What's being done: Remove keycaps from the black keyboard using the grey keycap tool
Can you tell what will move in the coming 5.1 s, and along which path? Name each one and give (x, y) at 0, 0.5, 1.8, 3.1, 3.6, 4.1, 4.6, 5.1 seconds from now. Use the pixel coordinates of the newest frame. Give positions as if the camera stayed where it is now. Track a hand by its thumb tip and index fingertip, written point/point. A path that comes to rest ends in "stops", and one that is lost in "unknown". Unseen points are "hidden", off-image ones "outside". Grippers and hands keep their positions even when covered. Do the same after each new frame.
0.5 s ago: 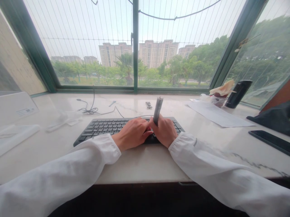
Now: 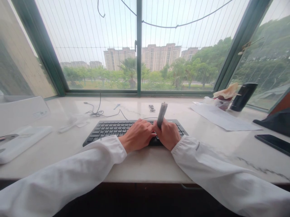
grey keycap tool: (162, 115) (161, 114) (165, 110) (166, 114) (169, 114) (171, 113) (170, 111) (167, 112)
left hand: (155, 134)/(153, 131) (154, 134)/(154, 131) (157, 134)/(154, 133) (155, 128)/(155, 135) (155, 130)/(156, 136) (160, 130)/(156, 136) (156, 122)/(160, 133) (154, 124)/(153, 126)
right hand: (155, 121)/(158, 124) (156, 122)/(158, 124) (158, 118)/(159, 123) (161, 116)/(163, 125) (161, 115)/(165, 125) (161, 115)/(166, 124) (157, 121)/(159, 123) (155, 124)/(156, 124)

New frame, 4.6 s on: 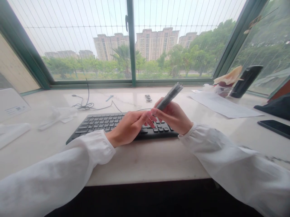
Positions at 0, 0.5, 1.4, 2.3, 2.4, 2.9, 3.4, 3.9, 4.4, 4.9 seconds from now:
grey keycap tool: (169, 98) (165, 100) (180, 110) (182, 115) (182, 116) (177, 111) (169, 105) (158, 103) (157, 103) (168, 94)
left hand: (152, 112)/(156, 124) (150, 115)/(149, 118) (152, 128)/(152, 125) (153, 125)/(149, 125) (153, 125)/(149, 125) (153, 125)/(149, 126) (150, 125)/(150, 124) (150, 128)/(147, 123) (150, 127)/(150, 126) (150, 126)/(148, 127)
right hand: (153, 111)/(156, 113) (151, 114)/(152, 114) (162, 125)/(161, 120) (164, 127)/(164, 124) (164, 127)/(163, 124) (158, 125)/(161, 121) (153, 120)/(157, 119) (149, 120)/(152, 120) (149, 116)/(150, 117) (152, 107)/(153, 109)

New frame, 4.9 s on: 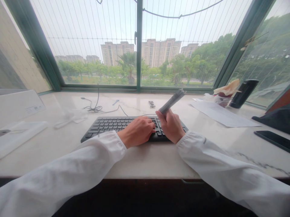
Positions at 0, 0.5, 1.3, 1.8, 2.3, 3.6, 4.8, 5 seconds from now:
grey keycap tool: (171, 102) (170, 105) (167, 113) (164, 110) (163, 111) stops
right hand: (157, 113)/(158, 115) (157, 118)/(160, 121) (155, 125)/(158, 126) (155, 123)/(155, 123) (155, 123)/(154, 122) (154, 120)/(153, 120) stops

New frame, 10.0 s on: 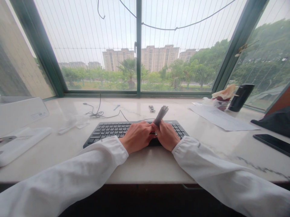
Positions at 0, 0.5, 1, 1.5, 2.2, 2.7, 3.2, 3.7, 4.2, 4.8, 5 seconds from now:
grey keycap tool: (160, 116) (162, 116) (162, 116) (162, 116) (168, 105) (166, 105) (166, 105) (166, 105) (170, 103) (170, 104) (166, 104)
left hand: (155, 135)/(153, 133) (156, 136)/(154, 134) (155, 136)/(154, 134) (156, 136)/(154, 135) (157, 135)/(154, 133) (152, 133)/(152, 133) (153, 133)/(150, 134) (148, 129)/(151, 129) (147, 123)/(148, 125) (151, 125)/(150, 128) (151, 126)/(151, 128)
right hand: (154, 124)/(153, 125) (154, 124)/(153, 124) (154, 124)/(153, 124) (154, 124)/(153, 125) (158, 113)/(157, 115) (157, 115)/(155, 116) (157, 114)/(155, 116) (157, 114)/(155, 115) (160, 110)/(159, 114) (161, 109)/(160, 116) (161, 110)/(160, 120)

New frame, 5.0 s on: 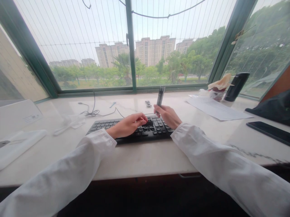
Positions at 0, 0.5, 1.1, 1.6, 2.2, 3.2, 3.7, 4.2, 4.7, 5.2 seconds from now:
grey keycap tool: (160, 99) (151, 103) (157, 100) (163, 96) (161, 98) (157, 101) (154, 104) (151, 107) (150, 110) (163, 94)
long black keycap: (149, 122) (148, 118) (149, 120) (148, 118) (146, 120) (156, 150) (155, 148) stops
left hand: (146, 122)/(147, 123) (144, 116)/(146, 118) (144, 118)/(145, 120) (147, 120)/(146, 116) (146, 123)/(145, 119) (151, 149)/(163, 147) (148, 121)/(145, 121) (147, 124)/(145, 127) (145, 127)/(144, 130) (146, 125)/(143, 128)
right hand: (156, 104)/(156, 115) (151, 116)/(152, 116) (152, 114)/(162, 114) (152, 114)/(164, 114) (151, 118)/(161, 117) (151, 117)/(162, 116) (149, 120)/(161, 119) (149, 124)/(155, 123) (151, 126)/(154, 125) (157, 107)/(166, 110)

